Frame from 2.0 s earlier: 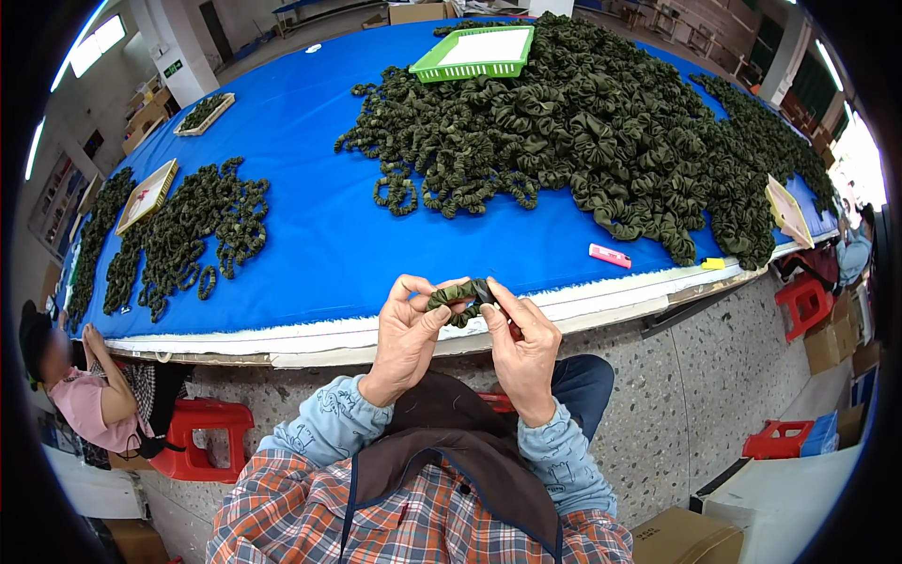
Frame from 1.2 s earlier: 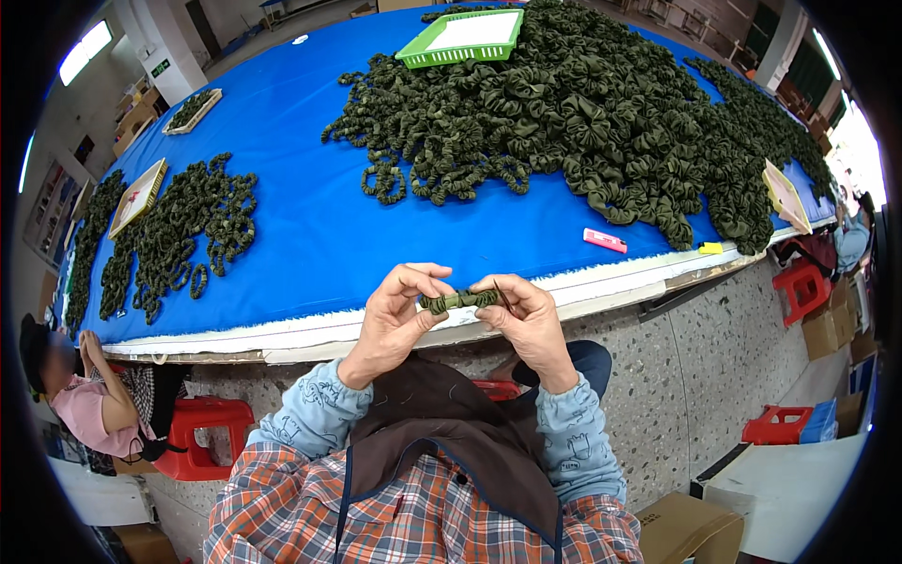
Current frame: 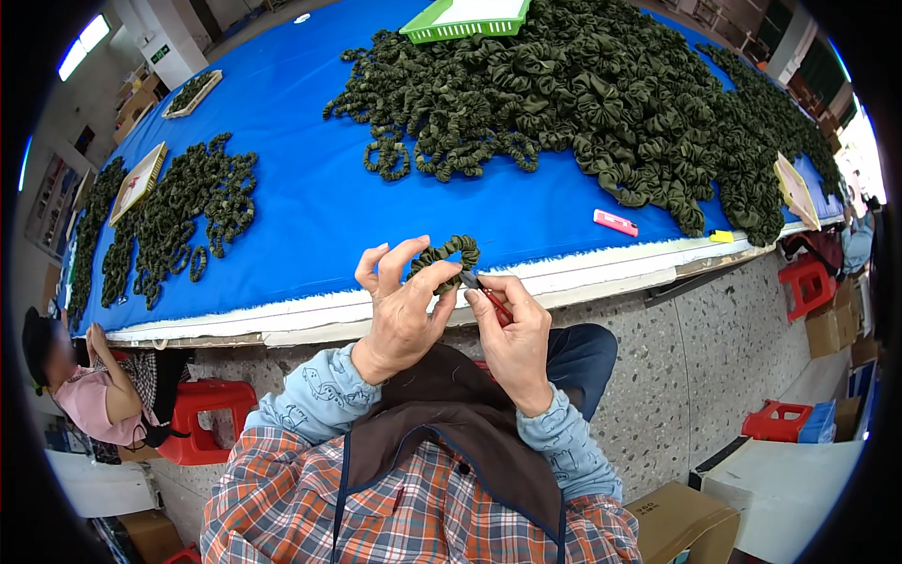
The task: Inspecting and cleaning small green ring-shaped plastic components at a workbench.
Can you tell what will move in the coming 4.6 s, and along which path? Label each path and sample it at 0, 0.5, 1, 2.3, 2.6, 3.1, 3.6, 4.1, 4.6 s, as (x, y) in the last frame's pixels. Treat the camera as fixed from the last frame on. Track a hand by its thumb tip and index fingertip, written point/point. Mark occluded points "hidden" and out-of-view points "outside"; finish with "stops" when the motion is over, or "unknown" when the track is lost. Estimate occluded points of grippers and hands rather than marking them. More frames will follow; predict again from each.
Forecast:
dark green scrunchie: (448, 262) (451, 264) (337, 219) hidden hidden hidden hidden hidden hidden
dark green scrunchie: (395, 162) (395, 162) (395, 162) (445, 282) (450, 270) (464, 280) (478, 293) (479, 279) (486, 289)
red-handled thread snips: (489, 296) (515, 273) (577, 270) (494, 276) (489, 292) (516, 292) (545, 281) (509, 300) (526, 294)
left hand: (447, 286)/(458, 268) (449, 287)/(451, 258) (352, 239)/(341, 219) (434, 280)/(442, 264) (444, 280)/(450, 262) (456, 289)/(462, 268) (466, 295)/(472, 277) (464, 288)/(472, 269) (472, 283)/(479, 265)
right hand: (470, 300)/(478, 285) (506, 285)/(509, 275) (553, 267)/(548, 262) (468, 287)/(469, 260) (471, 299)/(479, 275) (489, 299)/(497, 279) (508, 286)/(511, 273) (493, 301)/(499, 281) (503, 287)/(506, 277)

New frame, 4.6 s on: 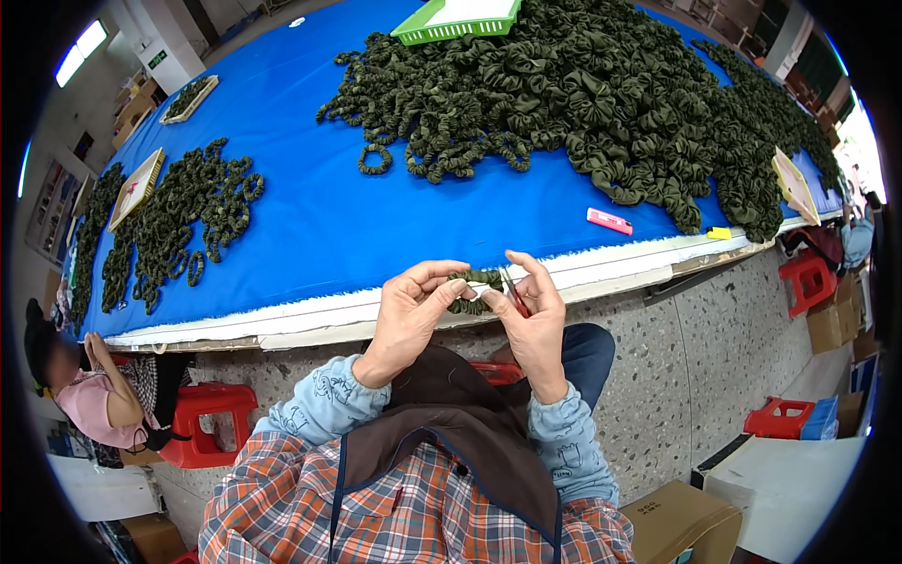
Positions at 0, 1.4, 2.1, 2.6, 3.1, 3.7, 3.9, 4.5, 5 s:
dark green scrunchie: (375, 159) (365, 164) (378, 264) (403, 288) (390, 312) (349, 298) (319, 286) (249, 295) hidden
red-handled thread snips: (516, 295) (495, 293) (431, 273) (462, 272) (439, 280) (385, 279) (380, 258) (298, 277) (382, 197)
left hand: (461, 285)/(468, 266) (361, 161)/(356, 163) (387, 260)/(377, 256) (408, 269)/(403, 258) (403, 295)/(405, 291) (366, 284)/(369, 283) (332, 282)/(333, 278) (260, 290)/(254, 285) (316, 182)/(307, 153)
right hand: (493, 288)/(496, 278) (478, 288)/(471, 286) (418, 277)/(420, 246) (435, 279)/(441, 253) (416, 291)/(418, 282) (388, 287)/(382, 266) (372, 270)/(371, 250) (293, 279)/(291, 274) (370, 210)/(366, 214)

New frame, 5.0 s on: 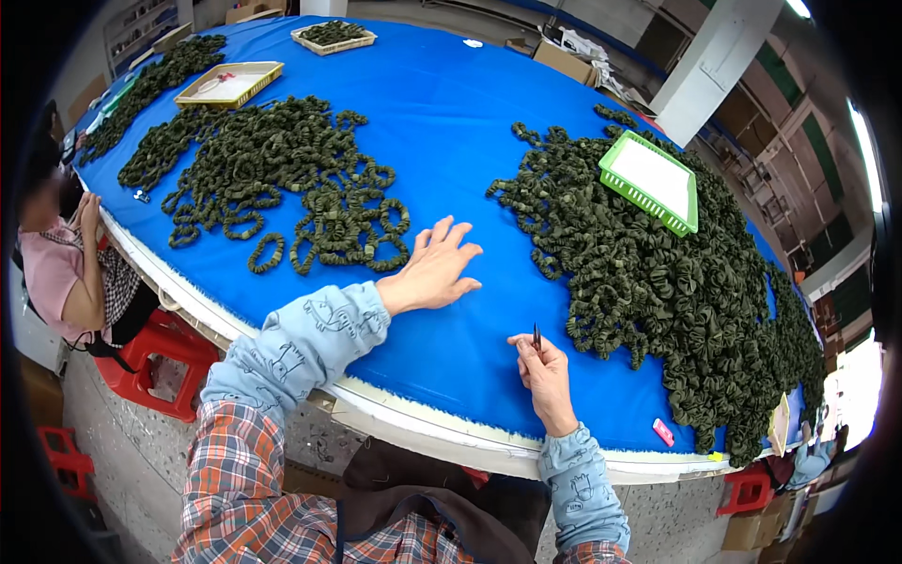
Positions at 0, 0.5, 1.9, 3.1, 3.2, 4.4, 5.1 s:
dark green scrunchie: hidden hidden (466, 297) (425, 372) stops
red-handled thread snips: (537, 341) (551, 334) (540, 349) (540, 349) (540, 349) (537, 343) (493, 362)
pink lighter: (662, 433) (662, 433) (650, 434) (451, 400) (450, 402) hidden (564, 374)
left hand: (461, 265)/(471, 228) (507, 265)/(516, 253) (468, 286)/(471, 284) (391, 340)/(392, 329) (399, 358)/(399, 344) (401, 394)/(402, 393) (401, 397)/(403, 394)
right hand: (516, 343)/(506, 341) (535, 330)/(525, 325) (650, 443)/(658, 427) (443, 400)/(450, 378) (443, 399)/(451, 378) (540, 348)/(542, 330) (431, 397)/(427, 379)

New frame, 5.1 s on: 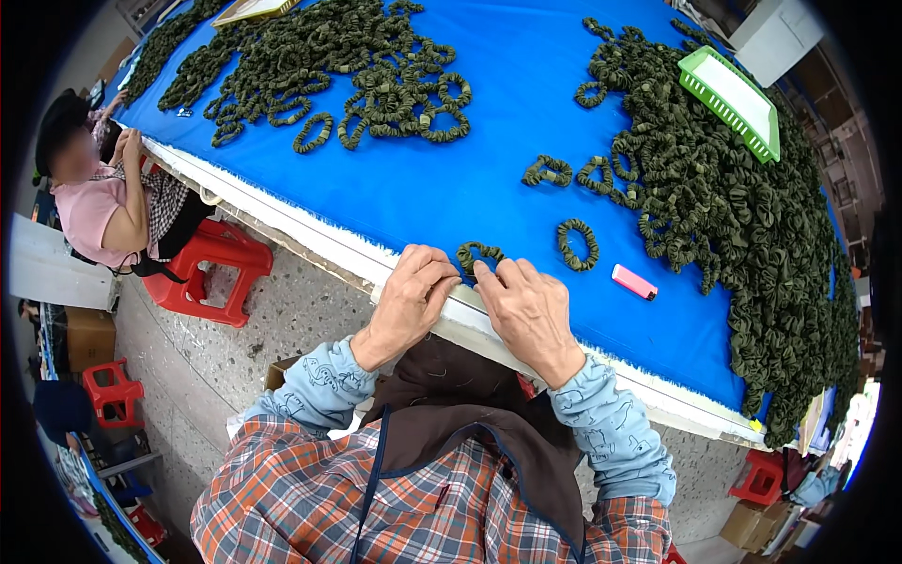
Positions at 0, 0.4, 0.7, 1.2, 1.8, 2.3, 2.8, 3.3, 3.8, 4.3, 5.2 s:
dark green scrunchie: (481, 259) (483, 260) (480, 258) (488, 261) (505, 259) (464, 285) (459, 283) (456, 276) (489, 303) (513, 316) (529, 336)
red-handled thread snips: (560, 253) (525, 261) (496, 267) (511, 269) (537, 259) (503, 296) (482, 303) (474, 297) (536, 332) (553, 358) (593, 357)
left hand: (453, 282)/(456, 278) (431, 317)/(434, 310) (423, 264)/(435, 247) (462, 247)/(471, 240) (496, 239)/(503, 231) (378, 276)/(378, 276) (434, 285)/(433, 267) (422, 278)/(425, 272) (474, 305)/(474, 294) (501, 329)/(502, 320) (535, 363)/(545, 354)
right hand: (486, 283)/(485, 262) (496, 287)/(496, 264) (484, 270)/(491, 247) (488, 281)/(488, 271) (529, 260)/(534, 245) (486, 296)/(489, 281) (469, 306)/(474, 286) (469, 303)/(475, 284) (507, 331)/(514, 305) (522, 356)/(529, 332) (557, 361)/(565, 362)

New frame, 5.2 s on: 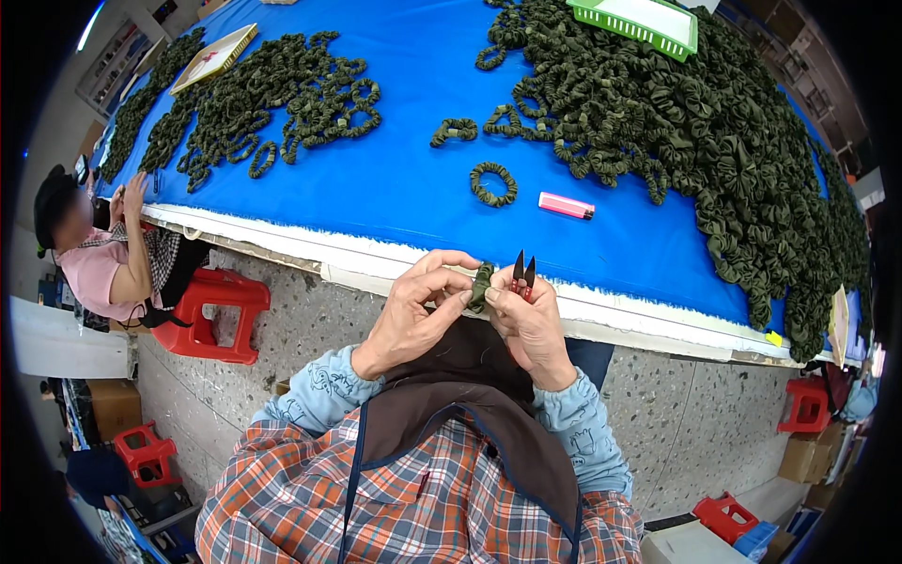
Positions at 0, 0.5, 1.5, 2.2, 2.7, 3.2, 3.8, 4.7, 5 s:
dark green scrunchie: (479, 288) (514, 277) (537, 276) (542, 279) (537, 280) (552, 303) (538, 333) (531, 343) (530, 341)
red-handled thread snips: (523, 279) (571, 309) (559, 315) (564, 318) (557, 297) (585, 326) (573, 314) (549, 321) (553, 320)
left hand: (471, 301)/(476, 289) (494, 284)/(496, 279) (523, 301)/(527, 290) (527, 306)/(532, 294) (525, 308)/(532, 297) (532, 309)/(535, 302) (519, 311)/(528, 312) (516, 311)/(524, 318) (516, 310)/(524, 318)
right hand: (489, 293)/(497, 292) (548, 308)/(550, 300) (542, 310)/(551, 284) (548, 315)/(557, 290) (560, 313)/(569, 289) (556, 315)/(565, 288) (545, 318)/(545, 305) (544, 327)/(547, 307) (550, 326)/(553, 307)

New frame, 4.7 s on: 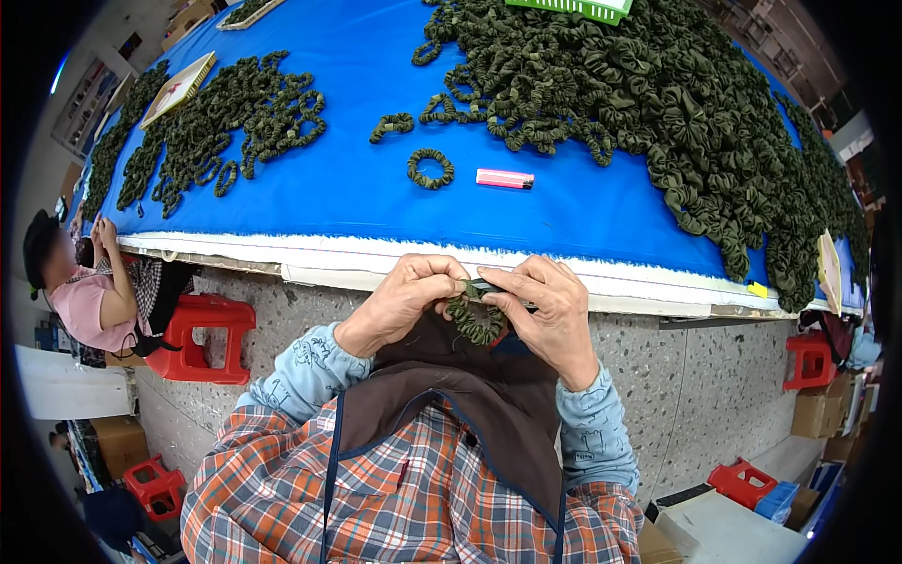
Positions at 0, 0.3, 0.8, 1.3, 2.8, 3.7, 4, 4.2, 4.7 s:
dark green scrunchie: (476, 313) (475, 312) (485, 295) (487, 291) (492, 289) (466, 271) (466, 267) (464, 268) (471, 289)
red-handled thread snips: (492, 289) (497, 288) (533, 291) (530, 299) hidden hidden (483, 277) (489, 276) (510, 280)
left hand: (458, 284)/(466, 289) (458, 283)/(466, 289) (467, 287)/(476, 283) (475, 311)/(484, 291) (475, 307)/(478, 294) (462, 287)/(456, 282) (462, 284)/(457, 280) (462, 286)/(457, 281) (454, 276)/(460, 270)
right hand: (489, 296)/(487, 275) (494, 294)/(493, 274) (495, 301)/(493, 280) (502, 300)/(503, 276) (482, 306)/(489, 266) (504, 284)/(507, 264) (482, 297)/(481, 269) (491, 290)/(490, 268) (487, 282)/(487, 276)

